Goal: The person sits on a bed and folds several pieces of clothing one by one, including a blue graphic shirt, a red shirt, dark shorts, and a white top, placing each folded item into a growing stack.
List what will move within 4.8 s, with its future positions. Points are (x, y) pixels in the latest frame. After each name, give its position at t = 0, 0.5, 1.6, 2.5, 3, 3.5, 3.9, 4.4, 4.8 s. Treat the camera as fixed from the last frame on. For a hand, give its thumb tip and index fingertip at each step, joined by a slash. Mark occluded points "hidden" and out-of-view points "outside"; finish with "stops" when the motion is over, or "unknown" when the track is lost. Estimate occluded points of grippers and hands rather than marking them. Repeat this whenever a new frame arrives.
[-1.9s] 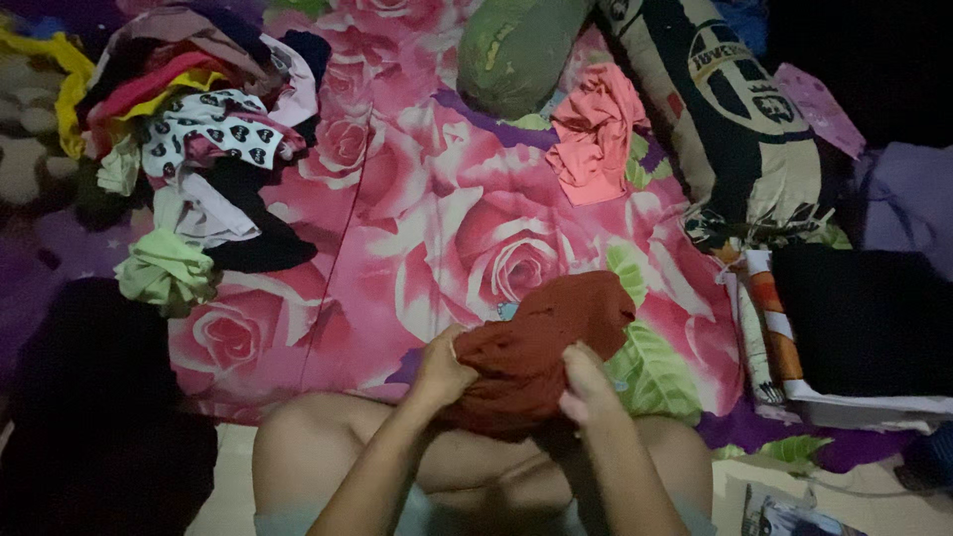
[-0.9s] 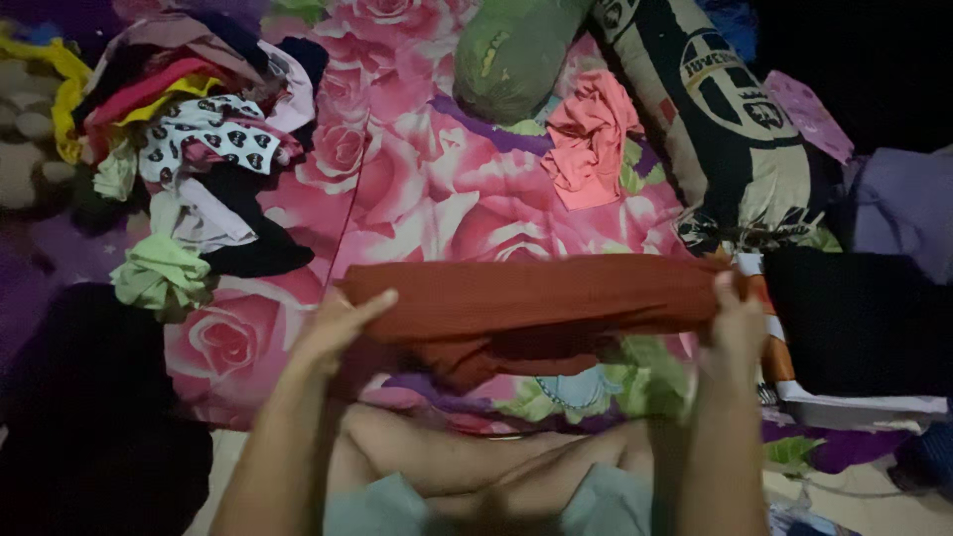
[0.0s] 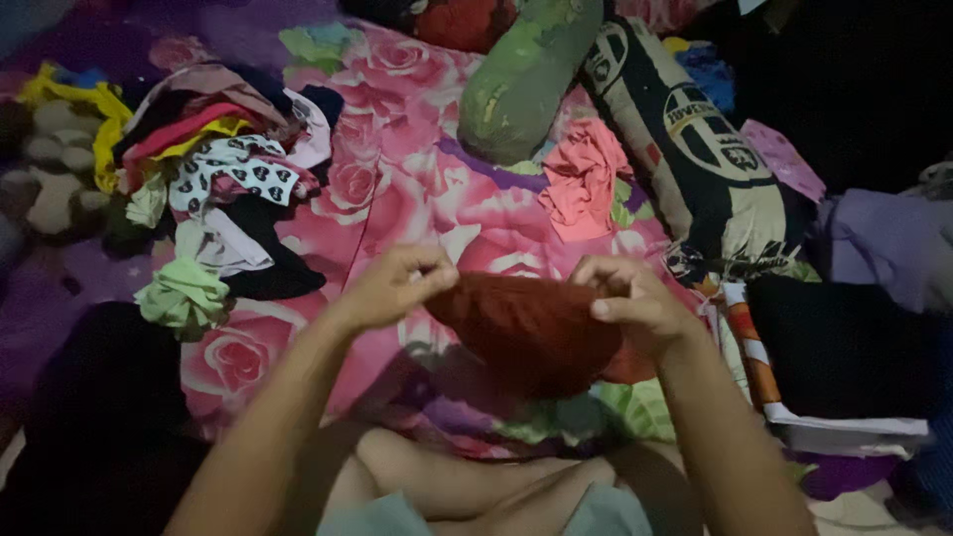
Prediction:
rust-red shorts: (529, 331) (532, 317) (537, 343) (502, 261) (437, 213) (480, 338) stops
left hand: (454, 280)/(444, 285) (464, 257)/(439, 242) (543, 305)/(539, 243) (603, 85)/(574, 32) (382, 32)/outside (374, 261)/(341, 247) (448, 387)/(441, 364) (424, 376)/(421, 363) (420, 371)/(419, 359)
right hand: (591, 305)/(577, 293) (583, 268)/(594, 259) (532, 303)/(539, 251) (497, 282)/(513, 258) (557, 329)/(559, 308) (620, 294)/(622, 281) (622, 350)/(643, 368) (636, 350)/(641, 349) (600, 349)/(604, 351)

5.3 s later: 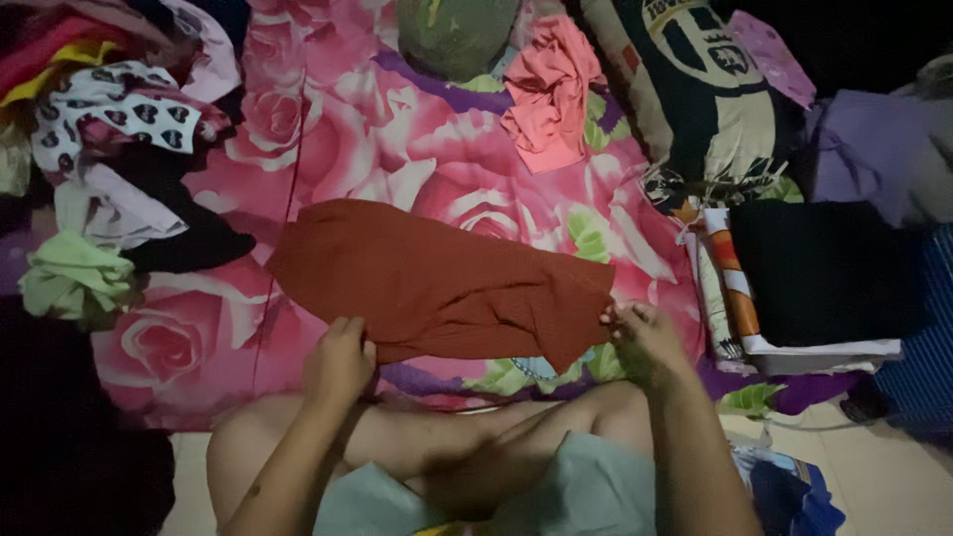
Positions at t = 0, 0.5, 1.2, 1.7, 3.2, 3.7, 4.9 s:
rust-red shorts: (439, 286) (440, 284) (444, 279) (489, 265) (435, 213) (442, 215) (425, 227)
left hand: (367, 342)/(361, 323) (368, 344)/(364, 327) (379, 342)/(381, 320) (354, 195)/(356, 187) (518, 286)/(487, 253) (494, 296)/(483, 276) (382, 266)/(362, 261)
right hand: (618, 304)/(610, 309) (624, 274)/(627, 266) (617, 286)/(613, 291) (647, 209)/(636, 202) (530, 211)/(535, 186) (556, 229)/(551, 231) (496, 239)/(495, 238)

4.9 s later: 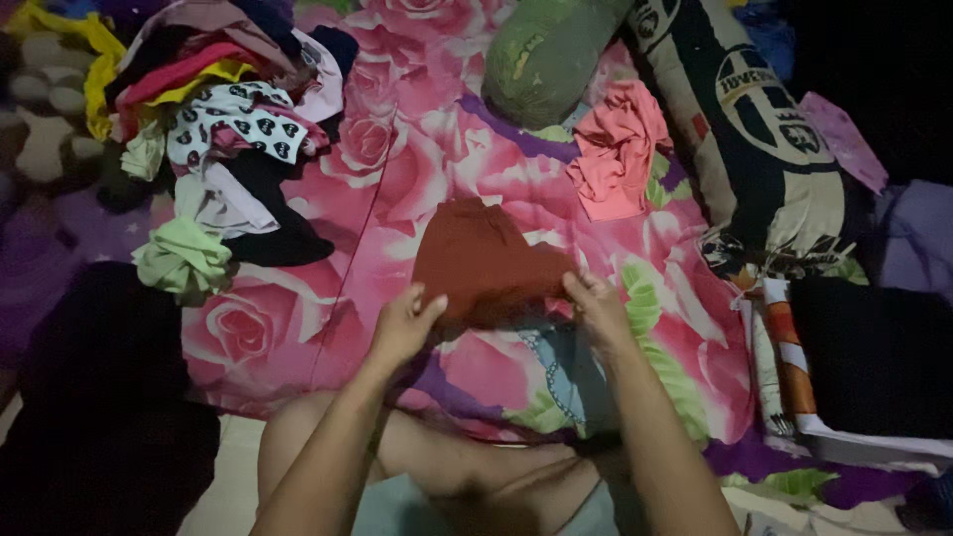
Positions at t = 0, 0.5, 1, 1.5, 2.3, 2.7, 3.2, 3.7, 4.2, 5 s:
rust-red shorts: (488, 268) (519, 281) (541, 166) (483, 274) (486, 312) (476, 282) (480, 288) (583, 353) outside outside
left hand: (446, 299)/(426, 292) (446, 197)/(450, 189) (449, 93)/(448, 115) (437, 335)/(426, 340) (427, 329)/(414, 343) (484, 283)/(475, 250) (490, 324)/(466, 274) (505, 365)/(538, 335) outside outside
right hand: (554, 288)/(550, 287) (702, 223)/(678, 224) (674, 119)/(654, 126) (548, 323)/(552, 332) (570, 320)/(577, 317) (498, 279)/(508, 252) (509, 296)/(535, 274) (605, 369)/(603, 349) outside outside

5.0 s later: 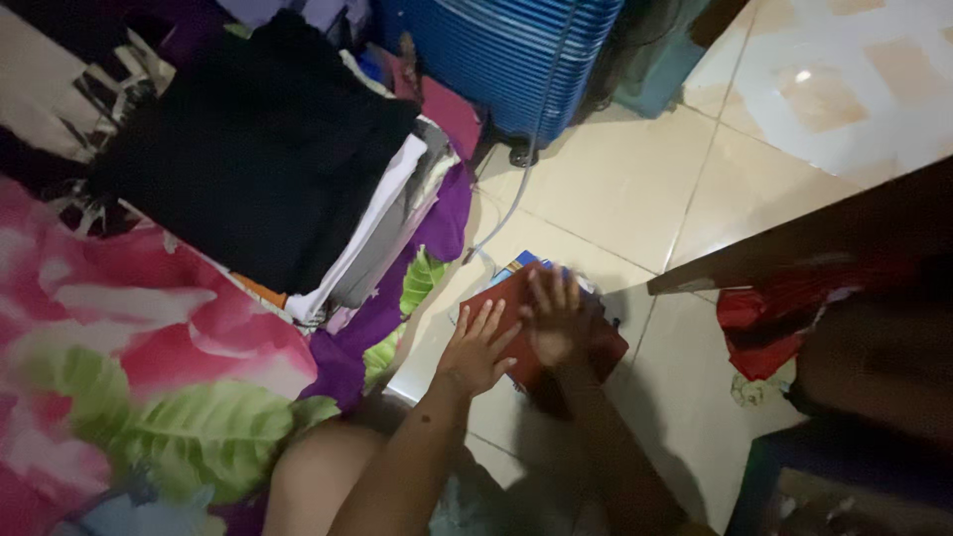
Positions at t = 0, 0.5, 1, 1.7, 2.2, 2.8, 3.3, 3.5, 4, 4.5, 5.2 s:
rust-red shorts: (548, 331) (534, 331) (392, 421) hidden hidden hidden hidden hidden hidden hidden hidden
left hand: (517, 362)/(518, 320) (517, 367)/(509, 322) (186, 510)/(128, 462) outside unknown
right hand: (528, 297)/(538, 264) (526, 289)/(536, 258) (203, 406)/(192, 387) outside outside outside outside outside outside outside unknown

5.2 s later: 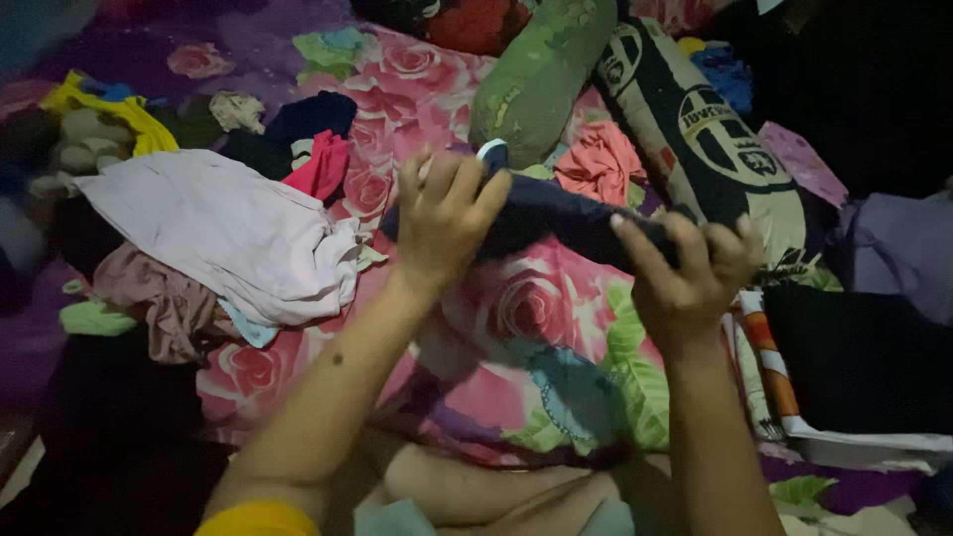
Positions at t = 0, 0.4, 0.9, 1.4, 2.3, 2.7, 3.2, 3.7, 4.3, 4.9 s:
navy shorts with white trim: (543, 216) (469, 274) (507, 302) (519, 317) (519, 371) (513, 382) (516, 398) (503, 394) (521, 382) (513, 372)
left hand: (486, 206)/(493, 188) (467, 347)/(443, 332) (436, 352)/(429, 333) (472, 364)/(460, 347) (458, 332)/(471, 332) (464, 351)/(478, 339) (469, 385)/(494, 370) (496, 358)/(491, 355) (463, 370)/(431, 383) (450, 352)/(468, 341)
right hand: (644, 249)/(622, 238) (537, 370)/(534, 351) (615, 315)/(616, 305) (547, 338)/(534, 325) (522, 389)/(530, 352) (551, 371)/(553, 342) (547, 352)/(527, 349) (518, 363)/(518, 372) (578, 330)/(611, 314) (582, 366)/(564, 347)

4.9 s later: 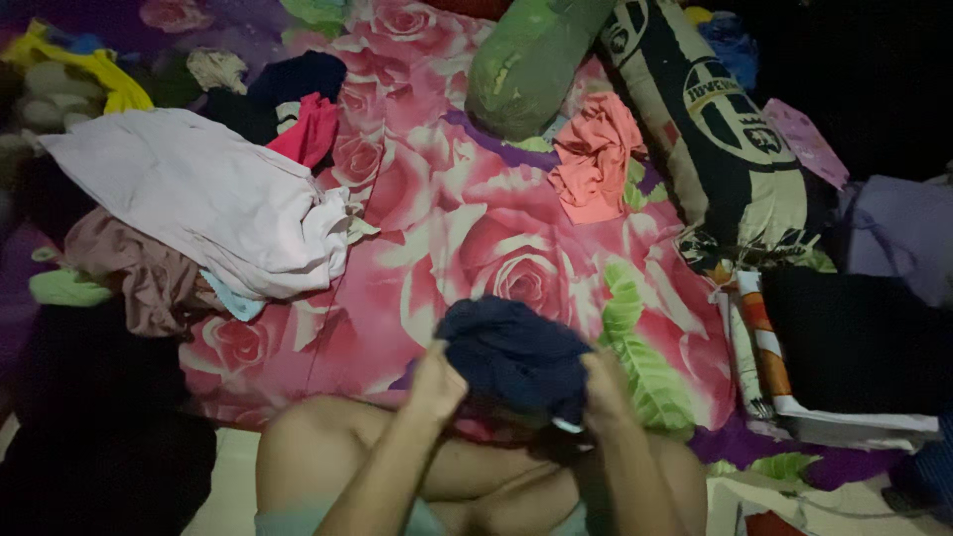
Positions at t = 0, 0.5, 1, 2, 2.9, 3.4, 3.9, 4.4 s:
navy shorts with white trim: (511, 360) (519, 364) (510, 386) (509, 388) (546, 389) (600, 367) (491, 399) (492, 403)
left hand: (446, 337)/(465, 326) (398, 325)/(446, 316) (464, 348)/(476, 325) (450, 326)/(490, 330) (514, 361)/(515, 339) (487, 351)/(474, 320) (448, 287)/(446, 267) (459, 303)/(441, 290)
right hand: (580, 357)/(563, 336) (615, 331)/(616, 317) (532, 365)/(535, 351) (499, 376)/(503, 366) (520, 376)/(535, 326) (732, 322)/(740, 302) (599, 293)/(610, 277) (578, 309)/(584, 305)

